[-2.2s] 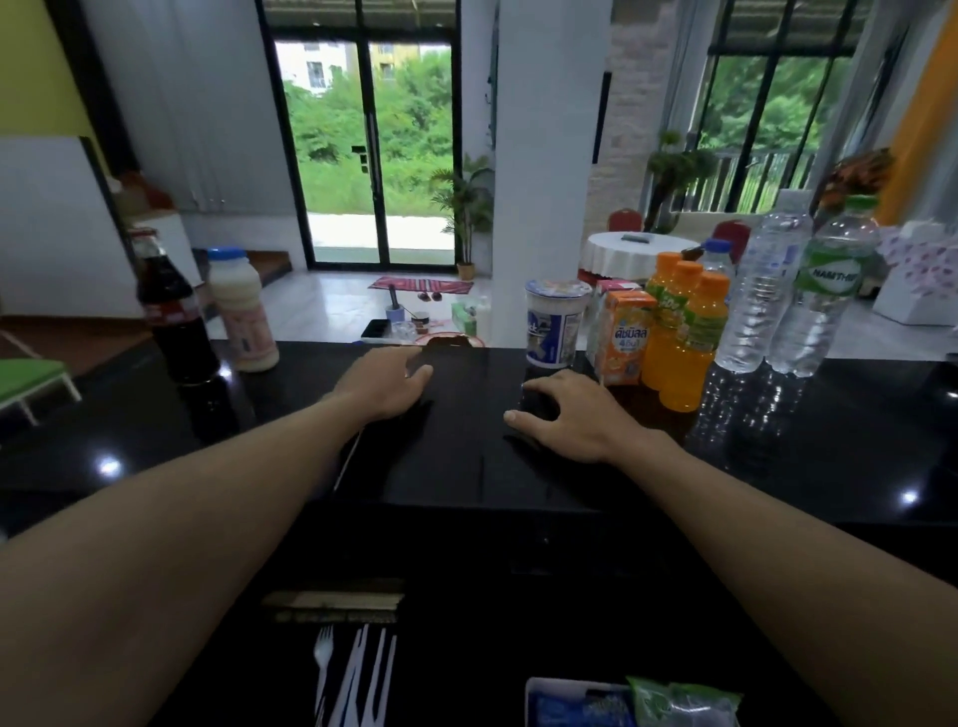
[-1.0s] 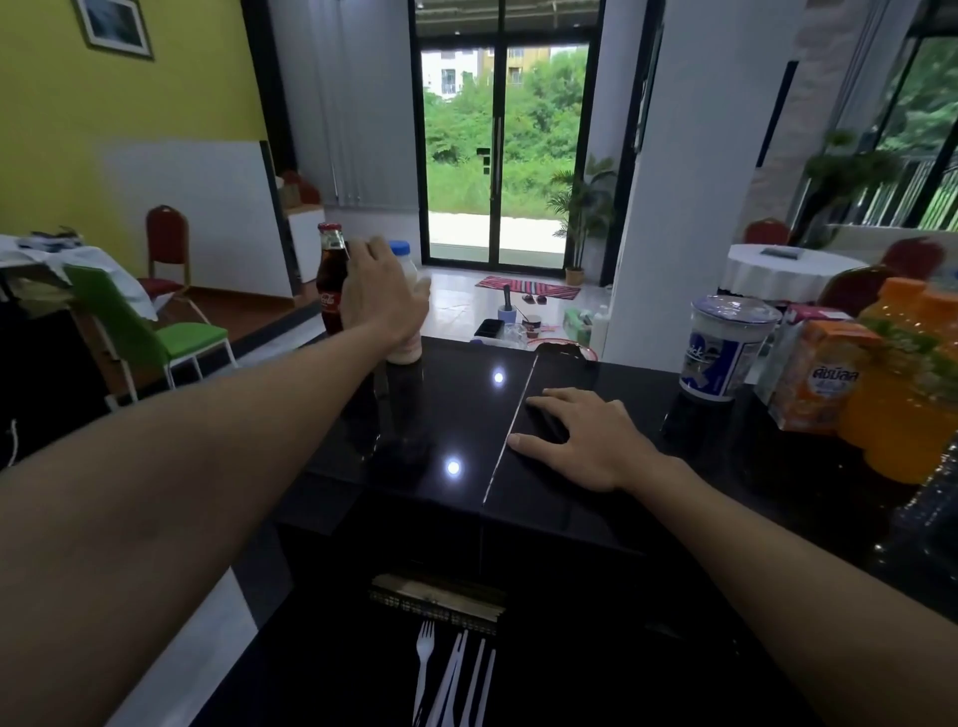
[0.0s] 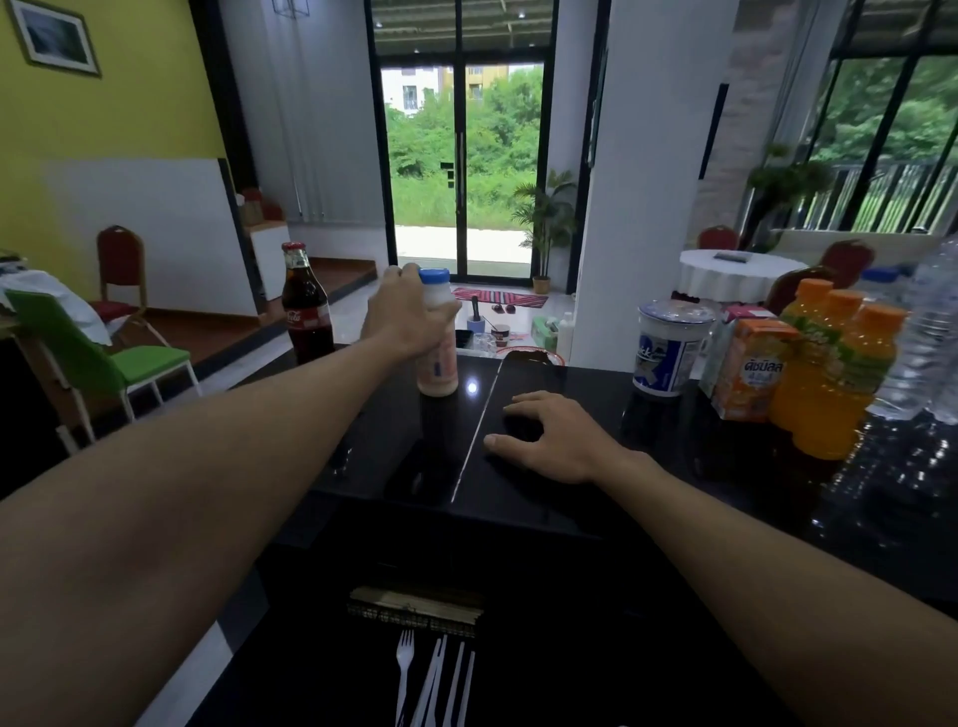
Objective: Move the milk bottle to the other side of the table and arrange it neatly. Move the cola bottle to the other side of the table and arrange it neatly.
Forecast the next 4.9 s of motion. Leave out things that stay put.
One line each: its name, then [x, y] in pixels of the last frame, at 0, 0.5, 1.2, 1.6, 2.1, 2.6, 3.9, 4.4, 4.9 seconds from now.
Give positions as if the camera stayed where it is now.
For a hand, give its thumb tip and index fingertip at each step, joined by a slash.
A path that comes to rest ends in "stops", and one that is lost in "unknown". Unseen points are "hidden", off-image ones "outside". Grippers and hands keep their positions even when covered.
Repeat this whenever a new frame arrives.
milk bottle with blue cap: [436, 334] [522, 342] [537, 339] [556, 335] [588, 324] [606, 324] stops
left hand: [456, 299]/[420, 276] [556, 312]/[508, 286] [555, 384]/[525, 358] [571, 378]/[541, 349] [600, 368]/[576, 348] [617, 379]/[595, 352] [606, 383]/[583, 352] [494, 377]/[484, 358] [337, 384]/[318, 390]
right hand: [486, 440]/[504, 409] [601, 446]/[609, 412] [613, 451]/[614, 415] [611, 451]/[614, 415] [611, 449]/[614, 415] [611, 450]/[613, 416] [611, 451]/[614, 413] [544, 436]/[556, 396] [446, 441]/[460, 401]

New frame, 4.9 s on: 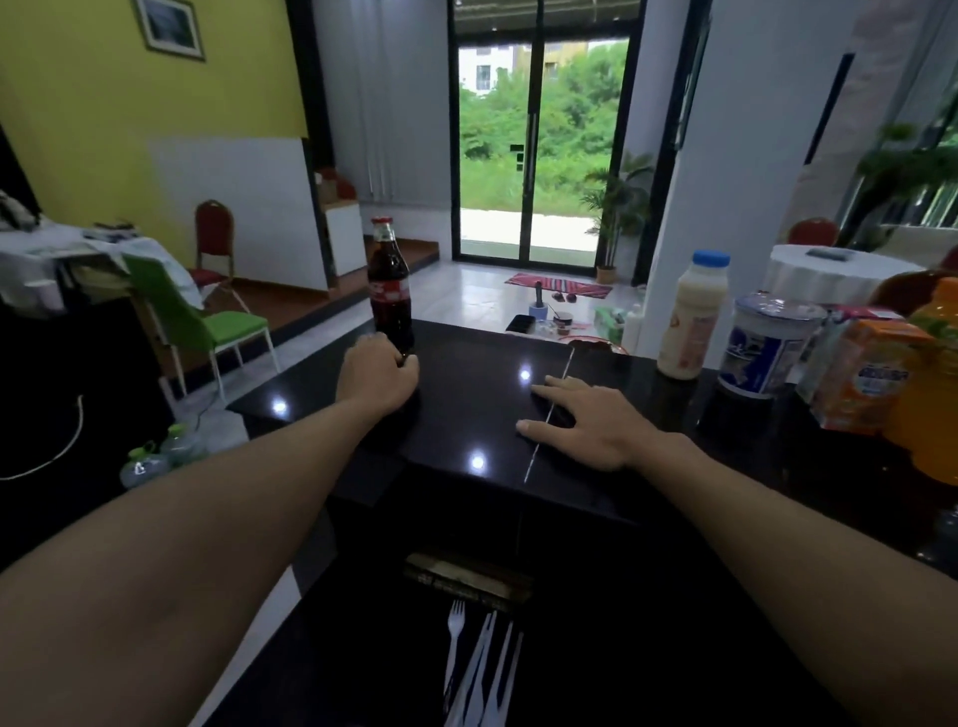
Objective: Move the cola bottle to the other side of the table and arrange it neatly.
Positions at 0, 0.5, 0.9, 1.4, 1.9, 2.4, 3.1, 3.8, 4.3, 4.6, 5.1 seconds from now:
glass cola bottle: [389, 288] [390, 288] [433, 295] [516, 300] [594, 304] [629, 301] stops
left hand: [413, 357]/[396, 361] [413, 328]/[380, 305] [447, 334]/[421, 309] [524, 347]/[507, 320] [599, 353]/[579, 323] [630, 349]/[613, 322] [633, 350]/[618, 321] [636, 351]/[614, 327] [625, 375]/[604, 348] [636, 389]/[619, 362] [702, 518]/[679, 508]
right hand: [520, 422]/[532, 384] [522, 421]/[533, 384] [520, 423]/[535, 387] [608, 435]/[618, 396] [664, 445]/[664, 409] [663, 443]/[662, 409] [663, 443]/[664, 408] [662, 447]/[664, 408] [671, 448]/[675, 405] [705, 459]/[712, 412] [781, 626]/[756, 563]

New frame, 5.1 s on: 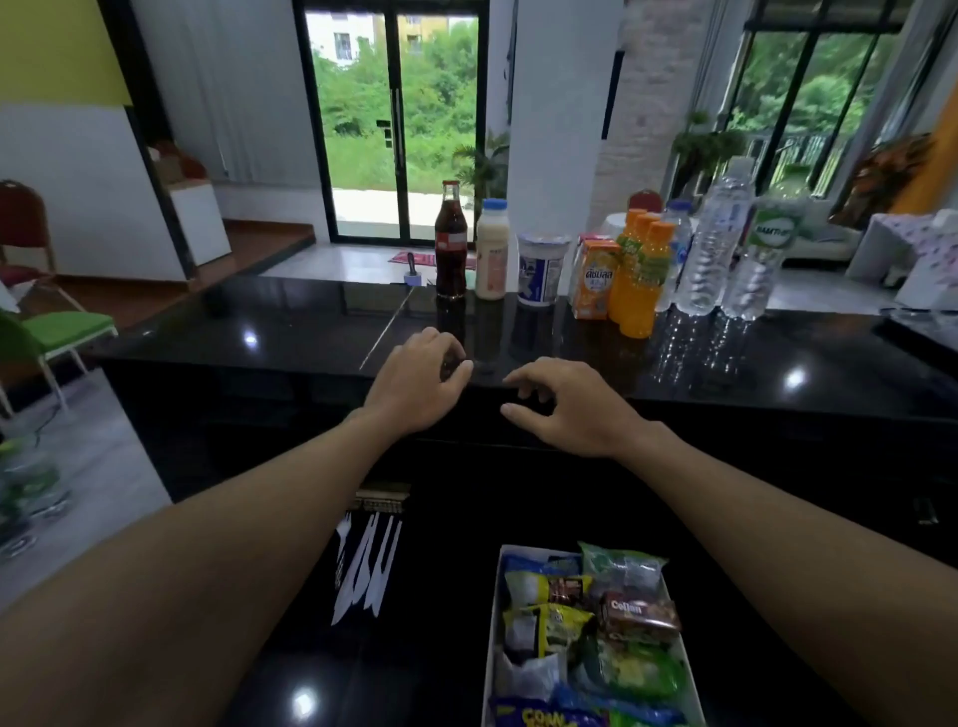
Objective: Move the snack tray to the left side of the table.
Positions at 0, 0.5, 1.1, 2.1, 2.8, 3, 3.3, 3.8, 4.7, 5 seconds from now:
white tray of snacks: [587, 652] [587, 652] [570, 693] [345, 625] [113, 557] [109, 491] [197, 414] [280, 350] [292, 309] [277, 306]
left hand: [470, 363]/[460, 362] [502, 558]/[490, 532] [504, 643]/[499, 611] [246, 662]/[224, 621] outside outside [2, 375]/[25, 370] [171, 290]/[186, 298] [227, 257]/[235, 271] [222, 242]/[231, 254]
right hand: [503, 405]/[501, 382] [616, 579]/[622, 534] [670, 696]/[661, 611] [430, 602]/[409, 537] [235, 467]/[227, 450] [264, 398]/[248, 398] [326, 334]/[313, 338] [382, 299]/[373, 304] [377, 270]/[373, 277] [322, 246]/[362, 277]

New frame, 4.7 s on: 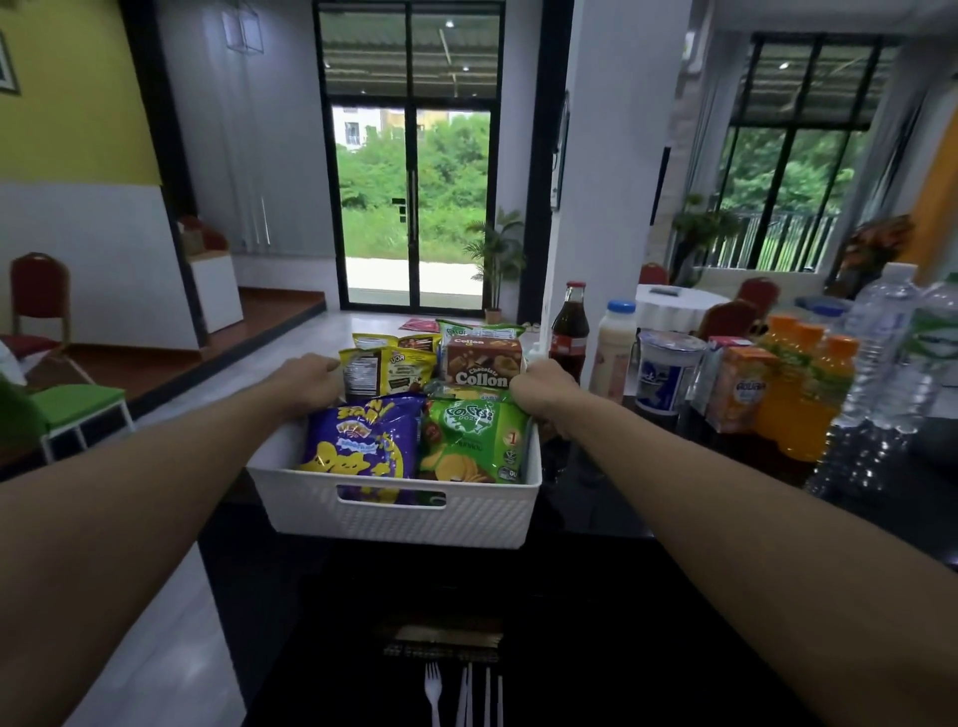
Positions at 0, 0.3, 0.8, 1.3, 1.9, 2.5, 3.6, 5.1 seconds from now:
white tray of snacks: [412, 430] [412, 435] [415, 431] [414, 414] [407, 409] [406, 410] [404, 411] [385, 388]
left hand: [340, 370]/[342, 383] [352, 360]/[346, 367] [373, 391]/[344, 386] [374, 377]/[344, 363] [369, 375]/[338, 362] [364, 382]/[332, 365] [368, 381]/[339, 372] [485, 360]/[455, 324]
right hand: [516, 387]/[511, 394] [475, 368]/[503, 397] [442, 424]/[520, 387] [433, 410]/[511, 374] [425, 404]/[500, 370] [420, 413]/[497, 374] [421, 413]/[497, 380] [553, 376]/[596, 342]

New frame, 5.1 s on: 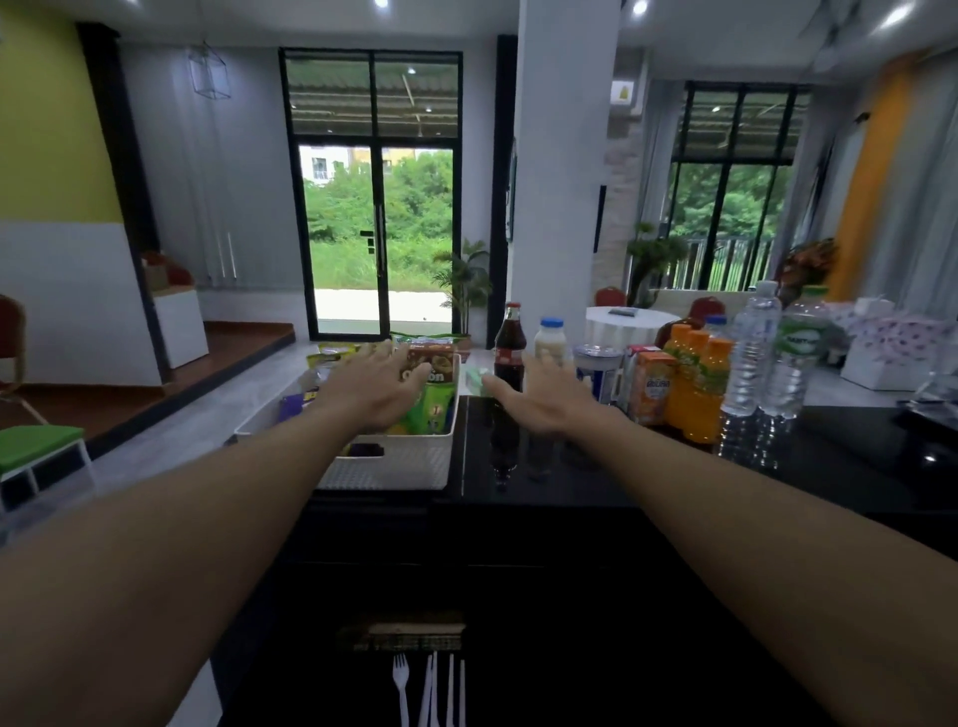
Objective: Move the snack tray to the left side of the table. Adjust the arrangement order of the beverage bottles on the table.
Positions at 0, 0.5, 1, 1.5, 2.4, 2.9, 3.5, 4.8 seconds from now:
left hand: [429, 366]/[405, 339] [554, 369]/[524, 340] [700, 407]/[660, 391] [791, 461]/[759, 435] [778, 463]/[758, 439] stops
right hand: [482, 376]/[522, 350] [609, 378]/[636, 348] [747, 404]/[757, 379] [814, 423]/[819, 406] [769, 394]/[789, 377] [773, 395]/[792, 380] [777, 403]/[800, 372] [773, 392]/[805, 375]

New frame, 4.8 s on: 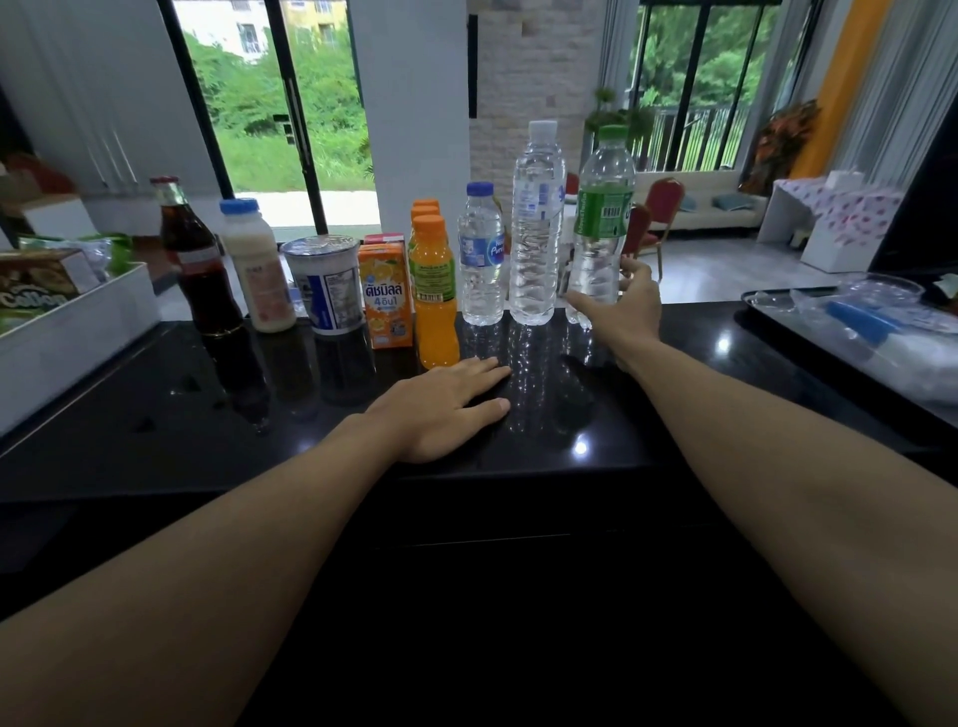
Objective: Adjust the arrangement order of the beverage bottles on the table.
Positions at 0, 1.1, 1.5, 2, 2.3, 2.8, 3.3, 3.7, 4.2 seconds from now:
left hand: [507, 397]/[510, 360] [507, 397]/[510, 359] [508, 399]/[511, 359] [506, 399]/[509, 360] [506, 399]/[509, 360] [505, 397]/[510, 358] [484, 392]/[491, 372] [363, 382]/[363, 370] [356, 371]/[350, 349]
right hand: [567, 291]/[620, 264] [576, 299]/[614, 268] [572, 300]/[610, 266] [569, 301]/[609, 266] [564, 299]/[604, 271] [568, 301]/[608, 273] [573, 300]/[623, 273] [551, 277]/[582, 262] [511, 147]/[549, 139]

